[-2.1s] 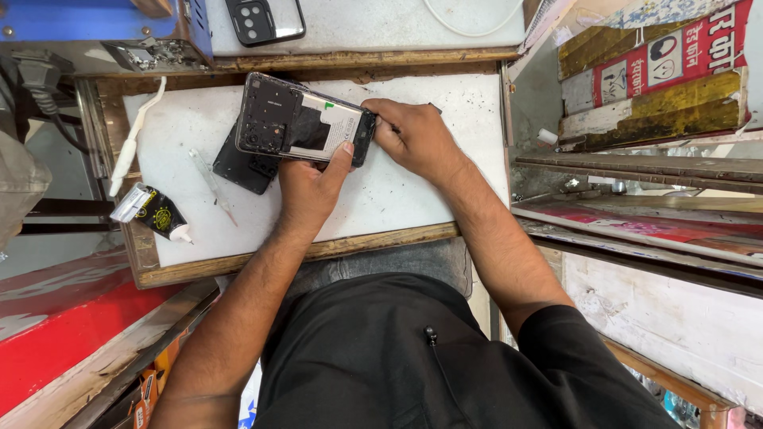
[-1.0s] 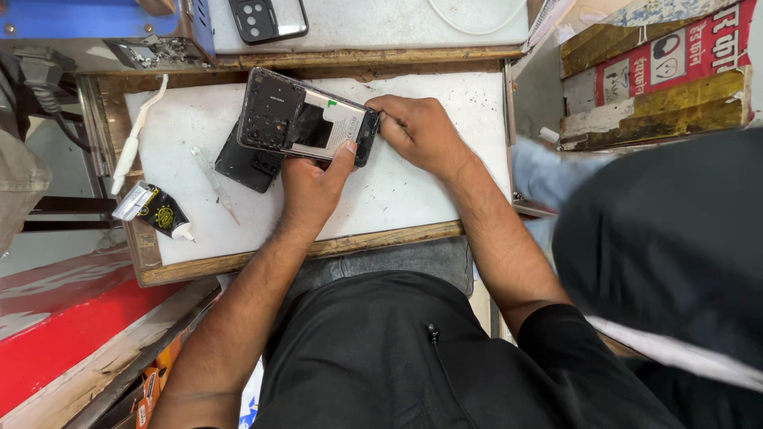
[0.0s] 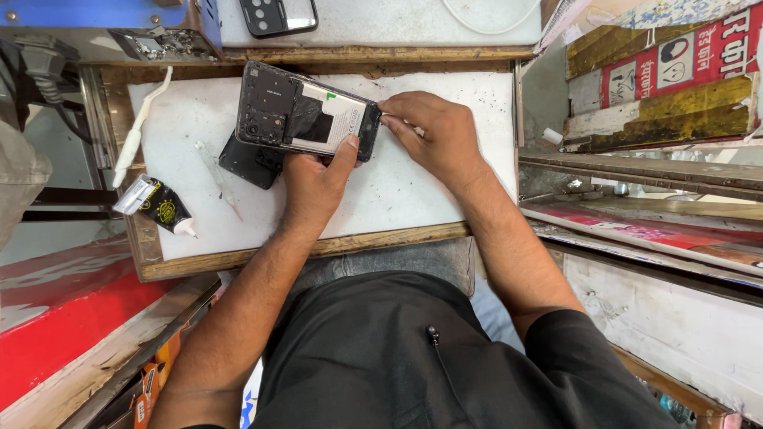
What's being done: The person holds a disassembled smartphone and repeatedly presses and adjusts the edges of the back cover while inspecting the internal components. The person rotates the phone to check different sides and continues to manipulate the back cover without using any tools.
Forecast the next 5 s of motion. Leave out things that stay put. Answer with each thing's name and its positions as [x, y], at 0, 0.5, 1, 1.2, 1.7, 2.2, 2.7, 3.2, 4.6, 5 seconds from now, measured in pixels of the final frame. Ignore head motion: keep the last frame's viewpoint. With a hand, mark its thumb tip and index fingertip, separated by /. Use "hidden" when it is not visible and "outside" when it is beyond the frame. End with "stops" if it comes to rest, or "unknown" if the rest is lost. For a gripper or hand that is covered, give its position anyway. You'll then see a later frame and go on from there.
black smartphone with exposed battery: [308, 113] [302, 113] [300, 114] [309, 117] [315, 123] [316, 130] [337, 136] [312, 120] [331, 113] [335, 111]
left hand: [354, 142]/[355, 135] [348, 140]/[345, 132] [347, 142]/[348, 130] [353, 149]/[352, 127] [361, 156]/[360, 139] [363, 151]/[358, 137] [370, 149]/[364, 133] [359, 141]/[355, 134] [366, 150]/[349, 126] [369, 150]/[352, 124]
right hand: [385, 120]/[383, 104] [374, 115]/[384, 109] [451, 91]/[459, 106] [427, 125]/[424, 95] [398, 143]/[387, 111] [397, 141]/[399, 126] [388, 132]/[392, 125] [387, 173]/[389, 172] [394, 161]/[372, 153] [398, 164]/[377, 150]

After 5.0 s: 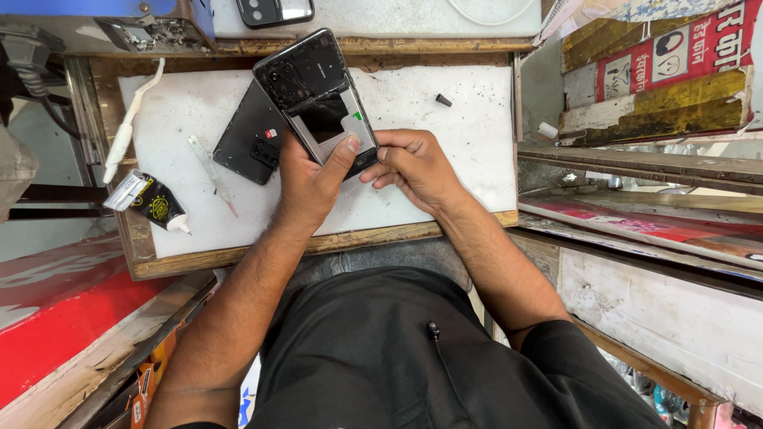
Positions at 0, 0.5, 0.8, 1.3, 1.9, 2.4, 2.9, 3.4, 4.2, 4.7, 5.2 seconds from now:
black smartphone with exposed battery: [318, 105] [317, 106] [316, 107] [320, 106] [319, 103] [320, 103] [323, 104] [337, 109] [312, 99] [319, 104] [318, 103]
right hand: [382, 152]/[361, 140] [382, 156]/[360, 140] [384, 158]/[362, 140] [385, 159]/[362, 140] [385, 160]/[362, 140] [385, 160]/[362, 141] [386, 158]/[365, 140] [382, 153]/[383, 145] [416, 149]/[419, 155] [388, 171]/[375, 142] [383, 166]/[375, 137]

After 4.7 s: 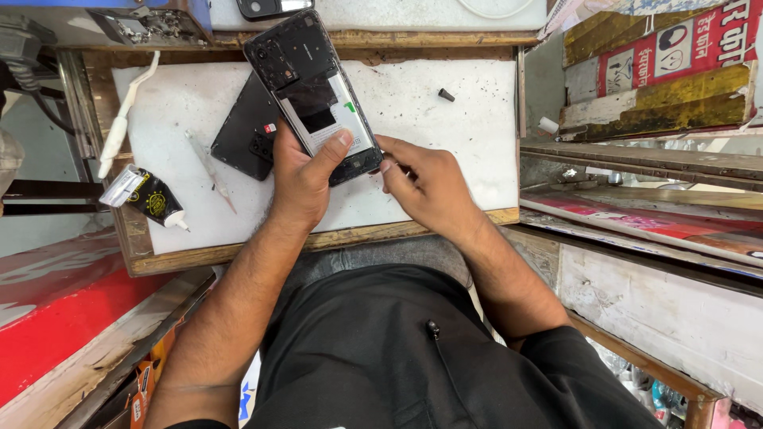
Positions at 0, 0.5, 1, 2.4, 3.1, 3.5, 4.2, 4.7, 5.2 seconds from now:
black smartphone with exposed battery: [314, 98] [312, 97] [310, 96] [289, 116] [282, 113] [277, 114] [276, 112] [283, 113] [287, 114]
left hand: [345, 137]/[327, 100] [347, 134]/[329, 108] [347, 133]/[325, 106] [333, 136]/[334, 130] [325, 130]/[325, 127] [322, 133]/[323, 131] [319, 132]/[318, 127] [328, 135]/[325, 128] [332, 137]/[328, 129]
right hand: [385, 165]/[371, 136] [379, 159]/[371, 130] [379, 152]/[366, 127] [377, 134]/[359, 145] [365, 142]/[350, 135] [361, 148]/[347, 136] [351, 158]/[345, 136] [373, 132]/[353, 140] [371, 140]/[356, 144]

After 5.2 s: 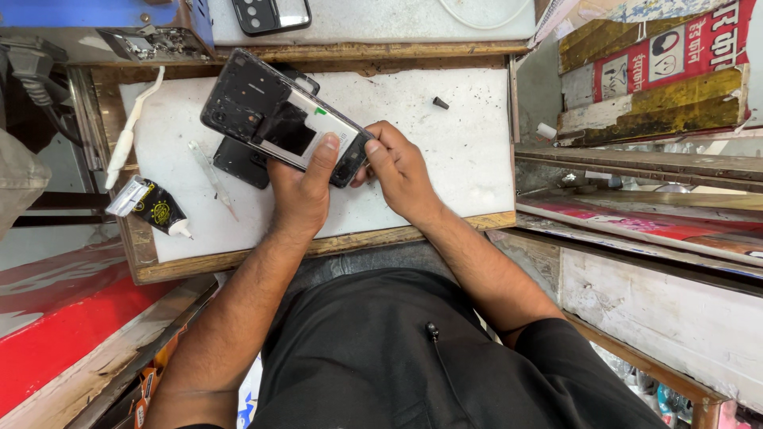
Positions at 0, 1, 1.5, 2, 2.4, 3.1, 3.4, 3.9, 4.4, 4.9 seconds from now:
black smartphone with exposed battery: [286, 118] [298, 121] [288, 117] [310, 127] [306, 123] [326, 119] [323, 124] [329, 127] [333, 128] [336, 129]
left hand: [332, 141]/[327, 133] [341, 146]/[337, 136] [335, 141]/[329, 127] [349, 142]/[346, 137] [347, 141]/[343, 138] [357, 153]/[355, 130] [356, 157]/[352, 132] [358, 158]/[349, 127] stops
right hand: [370, 142]/[355, 148] [372, 131]/[372, 159] [384, 151]/[374, 128] [368, 145]/[371, 138] [381, 134]/[385, 131] [392, 172]/[383, 142] [370, 125]/[345, 107] [370, 153]/[346, 118] [377, 147]/[347, 117] [380, 148]/[350, 119]

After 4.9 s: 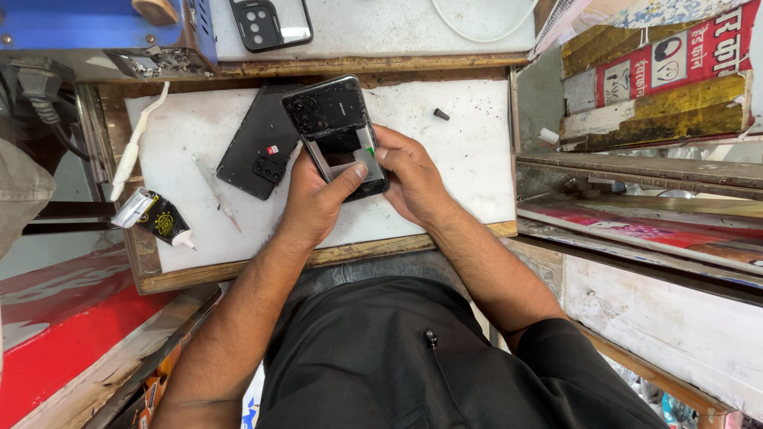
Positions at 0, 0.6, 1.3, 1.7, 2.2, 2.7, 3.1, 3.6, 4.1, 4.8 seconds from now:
black smartphone with exposed battery: [337, 138] [344, 138] [351, 132] [337, 123] [327, 127] [349, 133] [353, 135] [324, 125] [343, 131] [344, 131]
left hand: [363, 169]/[351, 134] [366, 168]/[359, 137] [365, 165]/[356, 140] [356, 156]/[343, 135] [353, 159]/[342, 129] [362, 162]/[352, 144] [362, 163]/[351, 147] [350, 157]/[337, 133] [358, 163]/[348, 140] [358, 163]/[348, 145]
right hand: [380, 156]/[351, 128] [383, 155]/[355, 126] [384, 143]/[383, 136] [381, 152]/[384, 151] [389, 162]/[386, 147] [376, 151]/[381, 149] [378, 149]/[383, 153] [383, 163]/[385, 157] [373, 149]/[375, 142] [372, 148]/[375, 145]

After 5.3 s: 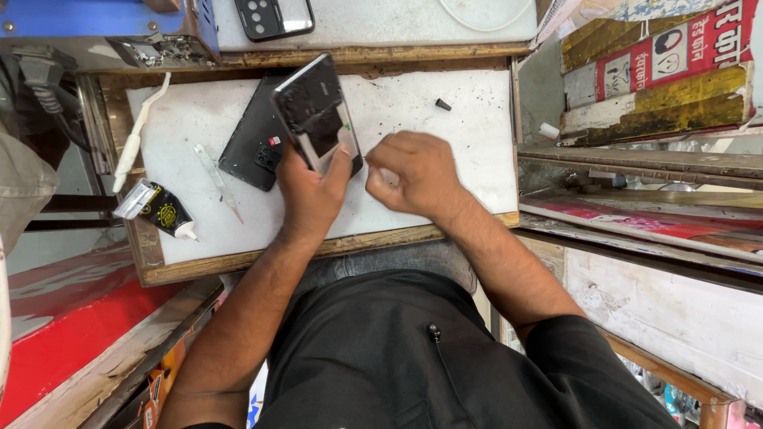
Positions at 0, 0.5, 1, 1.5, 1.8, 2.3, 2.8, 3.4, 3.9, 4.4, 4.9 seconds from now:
black smartphone with exposed battery: [318, 119] [324, 127] [328, 130] [325, 129] [325, 131] [325, 129] [330, 129] stops
left hand: [347, 148]/[332, 127] [351, 159]/[341, 125] [352, 160]/[347, 134] [352, 157]/[345, 134] [350, 160]/[342, 131] [350, 160]/[340, 126] [352, 159]/[338, 122] [353, 156]/[341, 122] [357, 151]/[345, 118] [358, 148]/[348, 119] [355, 145]/[342, 114]
right hand: [377, 164]/[377, 165] [388, 147]/[370, 133] [376, 154]/[355, 128] [372, 147]/[352, 128] [376, 162]/[356, 126] [376, 161]/[357, 127] [373, 150]/[362, 134] [381, 168]/[362, 133] [371, 144]/[367, 129] [385, 161]/[379, 153] [381, 138]/[374, 131]

